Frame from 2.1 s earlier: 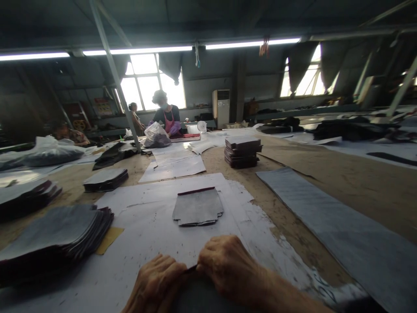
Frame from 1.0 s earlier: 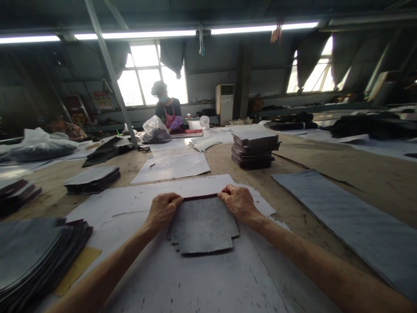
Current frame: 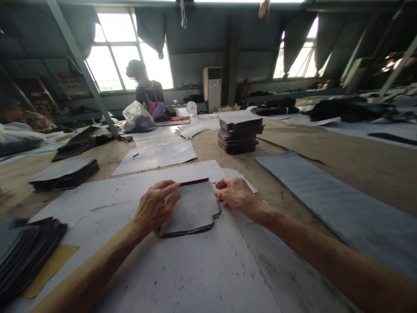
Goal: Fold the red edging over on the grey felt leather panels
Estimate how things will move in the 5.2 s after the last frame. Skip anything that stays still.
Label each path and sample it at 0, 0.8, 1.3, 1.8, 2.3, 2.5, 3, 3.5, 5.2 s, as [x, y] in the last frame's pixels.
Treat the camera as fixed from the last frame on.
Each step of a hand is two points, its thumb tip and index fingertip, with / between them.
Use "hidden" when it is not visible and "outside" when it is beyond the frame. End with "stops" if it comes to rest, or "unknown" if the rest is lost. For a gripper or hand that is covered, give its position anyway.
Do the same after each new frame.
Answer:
grey felt panel with red edging: [388, 239] [388, 239] [388, 239] outside outside outside outside hidden [216, 278]
left hand: [177, 193]/[179, 184] [191, 202]/[193, 194] [182, 205]/[189, 201] outside/[373, 295] outside outside outside [407, 275]/[381, 267] unknown
right hand: [215, 194]/[214, 189] [249, 197]/[244, 188] outside/[396, 271] outside outside outside outside unknown

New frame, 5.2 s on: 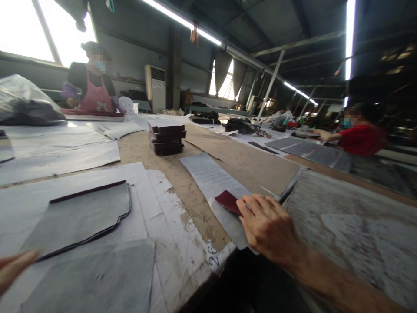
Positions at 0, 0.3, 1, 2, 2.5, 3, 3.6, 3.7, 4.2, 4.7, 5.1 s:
grey felt panel with red edging: [94, 283] [94, 283] [94, 283] outside outside outside outside outside outside outside outside
grey felt panel with red edging: [238, 217] [235, 216] [247, 217] [226, 222] stops
right hand: [246, 213]/[239, 203] [237, 209]/[233, 209] [270, 185]/[268, 188] [135, 255]/[124, 253] [119, 260]/[112, 252] [107, 267]/[99, 270] [105, 275]/[99, 274] [106, 275]/[100, 271] [106, 277]/[93, 279] [95, 285]/[68, 293] [123, 256]/[96, 256]

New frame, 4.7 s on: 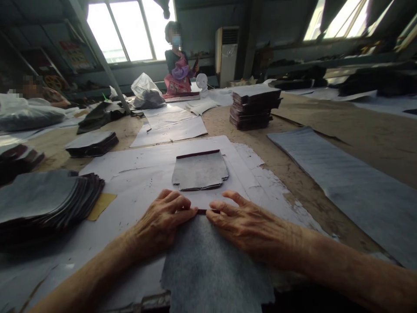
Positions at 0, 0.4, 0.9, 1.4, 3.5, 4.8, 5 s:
grey felt panel with red edging: [214, 265] [212, 260] [212, 254] [230, 258] [219, 250] [191, 251] [190, 253]
left hand: [181, 214]/[200, 211] [176, 214]/[191, 212] [166, 196]/[175, 193] [236, 212]/[249, 211] [200, 260]/[218, 245] [158, 228]/[177, 221] [159, 228]/[177, 223]
right hand: [227, 224]/[208, 221] [244, 213]/[225, 205] [272, 232]/[252, 224] [270, 234]/[249, 223] [235, 196]/[223, 200] [198, 219]/[176, 211] [198, 212]/[176, 207]

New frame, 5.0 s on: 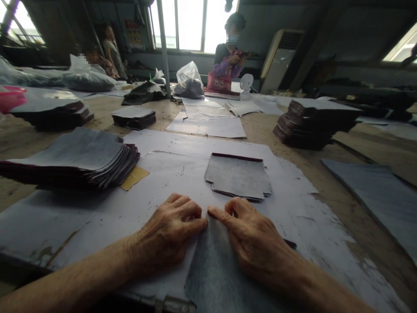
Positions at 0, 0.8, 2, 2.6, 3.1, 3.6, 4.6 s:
grey felt panel with red edging: [225, 271] [245, 289] [238, 181] [233, 183] [237, 176] stops
left hand: [191, 226]/[210, 227] [226, 224]/[234, 220] [221, 154]/[223, 155] [233, 171]/[237, 156] unknown
right hand: [235, 224]/[211, 209] [262, 243]/[256, 239] [255, 155]/[258, 161] [244, 167]/[240, 158] [273, 192]/[275, 181] outside outside

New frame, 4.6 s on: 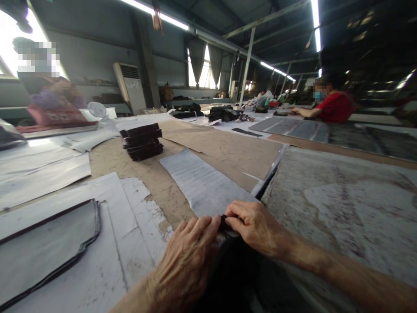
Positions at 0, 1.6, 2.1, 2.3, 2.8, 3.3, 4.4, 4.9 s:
grey felt panel with red edging: [223, 207] [186, 211] outside outside outside outside outside outside
left hand: [209, 245]/[222, 220] [171, 230]/[175, 225] outside outside outside/[44, 303] outside outside outside
right hand: [228, 215]/[229, 223] [186, 231]/[181, 236] outside [87, 289]/[75, 273] [93, 278]/[75, 273] [74, 287]/[62, 303] [70, 310]/[70, 310] [67, 299]/[64, 303]

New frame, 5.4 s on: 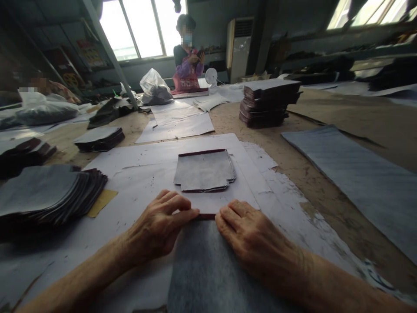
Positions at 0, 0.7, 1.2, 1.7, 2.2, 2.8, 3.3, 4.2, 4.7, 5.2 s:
grey felt panel with red edging: [218, 270] [209, 264] [205, 259] [203, 259] [210, 272] [239, 267] [242, 265] [245, 262] [244, 268] [237, 265]
left hand: [185, 217]/[205, 213] [182, 220]/[193, 224] [174, 262]/[190, 239] [175, 259]/[190, 239] [168, 252]/[190, 238] [246, 217]/[260, 213] [245, 220]/[263, 225] [243, 233]/[271, 221] [236, 223]/[254, 206] [230, 229]/[249, 208]
right hand: [226, 230]/[216, 226] [204, 228]/[196, 229] [205, 223]/[184, 215] [206, 224]/[181, 218] [229, 226]/[208, 220] [291, 241]/[266, 222] [284, 240]/[264, 223] [292, 234]/[273, 233] [301, 225]/[279, 220] [272, 218]/[253, 215]

